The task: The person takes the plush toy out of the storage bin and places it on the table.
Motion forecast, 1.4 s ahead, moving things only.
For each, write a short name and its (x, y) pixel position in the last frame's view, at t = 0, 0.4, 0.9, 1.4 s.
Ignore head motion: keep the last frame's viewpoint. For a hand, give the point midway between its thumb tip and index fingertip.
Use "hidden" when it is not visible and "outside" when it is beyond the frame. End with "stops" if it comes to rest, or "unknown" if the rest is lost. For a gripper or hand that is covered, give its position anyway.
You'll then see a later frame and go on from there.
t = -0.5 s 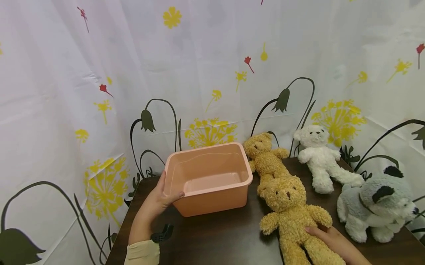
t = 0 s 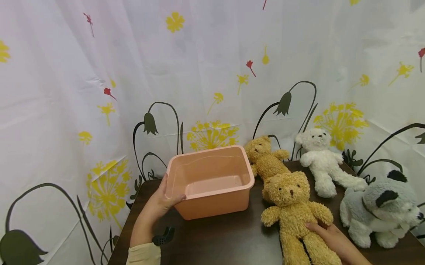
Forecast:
right hand: (300, 220) (310, 216) (312, 212) unknown

